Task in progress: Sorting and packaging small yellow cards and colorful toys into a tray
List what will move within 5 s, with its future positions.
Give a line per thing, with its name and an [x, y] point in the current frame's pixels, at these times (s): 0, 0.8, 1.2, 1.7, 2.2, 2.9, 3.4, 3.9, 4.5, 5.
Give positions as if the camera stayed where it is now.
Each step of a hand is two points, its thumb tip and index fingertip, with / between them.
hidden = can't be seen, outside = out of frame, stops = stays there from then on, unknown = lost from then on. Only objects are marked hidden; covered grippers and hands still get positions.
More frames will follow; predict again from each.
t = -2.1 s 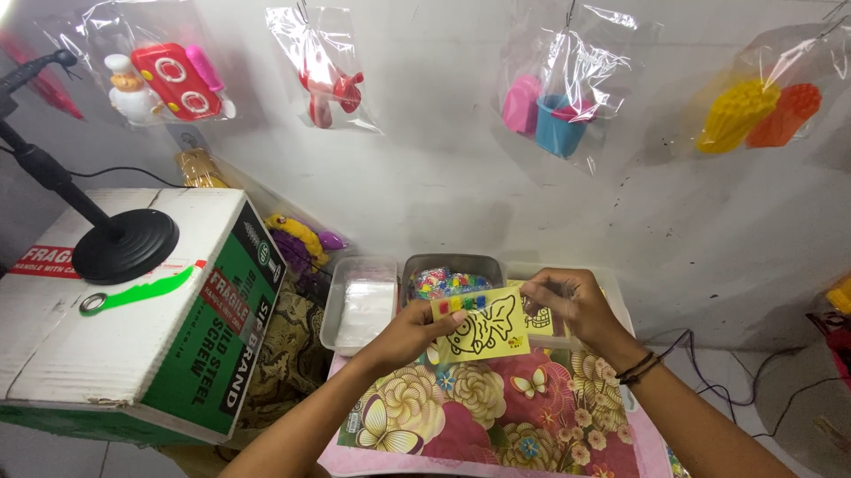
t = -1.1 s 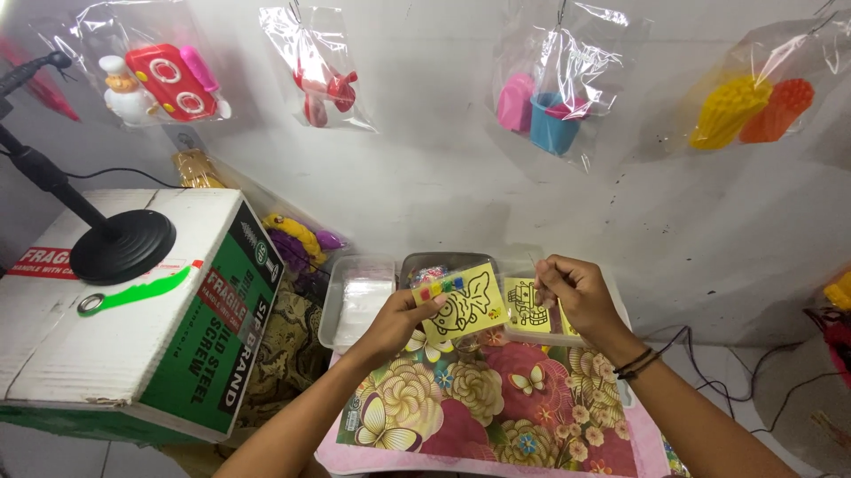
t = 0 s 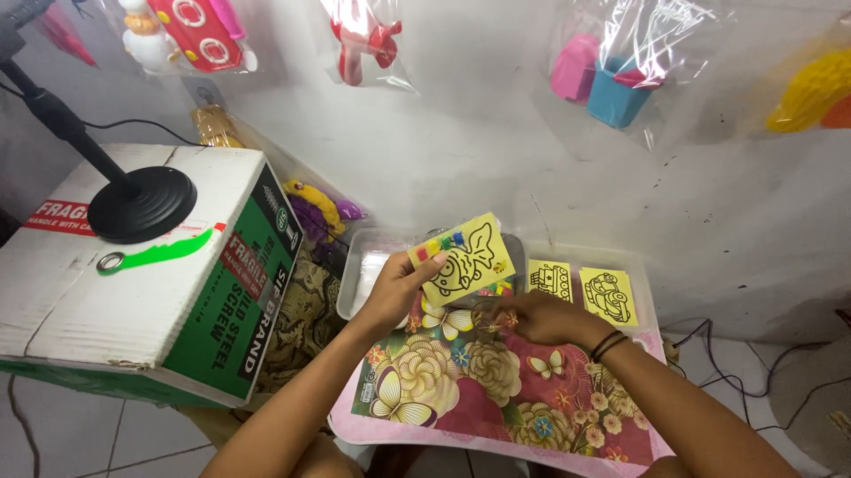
yellow fish card packet in clear plastic: [461, 259] [469, 268] [470, 271] [471, 272] [476, 271] [486, 272] [483, 274] [480, 278] [476, 281] [503, 297]
left hand: [443, 260]/[448, 274] [451, 266]/[456, 280] [452, 268]/[456, 281] [454, 269]/[457, 285] [458, 269]/[460, 284] [467, 271]/[470, 285] [464, 274]/[467, 286] [464, 276]/[465, 291] [460, 277]/[460, 292] [479, 290]/[489, 297]
right hand: [517, 321]/[494, 320] [504, 333]/[489, 322] [500, 337]/[497, 332] [498, 333]/[496, 331] [526, 333]/[525, 332] [544, 358]/[549, 361] [545, 356]/[552, 360] [540, 361]/[541, 362] [581, 280]/[569, 274] [590, 289]/[590, 277]

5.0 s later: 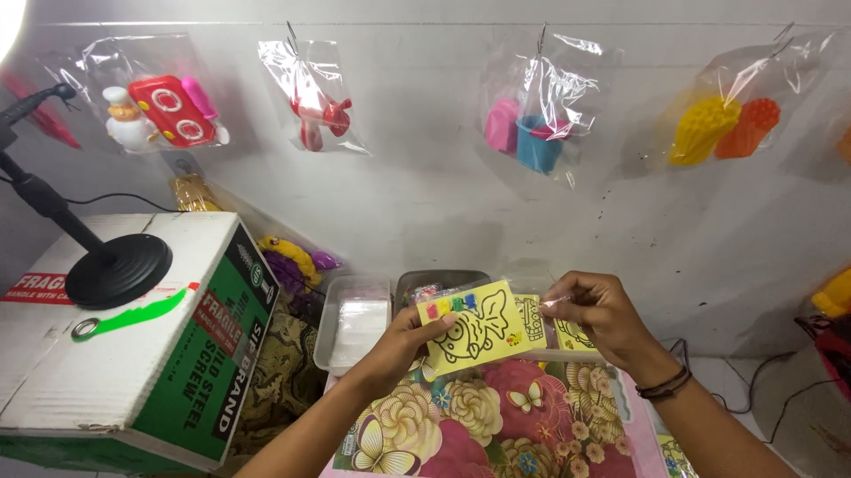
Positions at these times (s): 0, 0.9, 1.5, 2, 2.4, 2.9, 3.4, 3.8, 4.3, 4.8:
yellow fish card packet in clear plastic: [472, 327] [481, 341] [484, 343] [447, 316] [451, 316] [453, 320] [452, 320] [448, 318] [450, 321] [449, 327]
left hand: [448, 322]/[460, 329] [464, 333]/[468, 346] [474, 346]/[473, 348] [440, 323]/[431, 330] [443, 324]/[437, 328] stops
right hand: [550, 313]/[549, 302] [499, 337]/[500, 328] [497, 343]/[501, 333] [544, 329]/[545, 327] [535, 385]/[536, 382] [525, 390]/[529, 389] [522, 380]/[521, 378] [535, 379]/[540, 379] [539, 391]/[528, 388] [551, 309]/[544, 301]

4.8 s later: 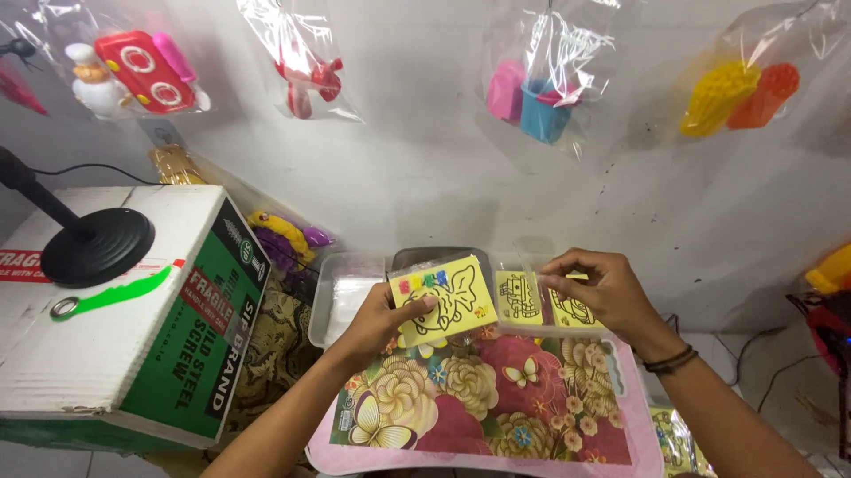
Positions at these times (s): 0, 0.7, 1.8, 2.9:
yellow fish card packet in clear plastic: [443, 300] [478, 322] [471, 315] [477, 318]
left hand: [437, 303]/[434, 306] [466, 322]/[465, 327] [463, 323]/[462, 318] [470, 327]/[468, 322]
right hand: [548, 280]/[540, 271] [508, 316]/[509, 310] [518, 314]/[508, 300] [511, 322]/[502, 321]

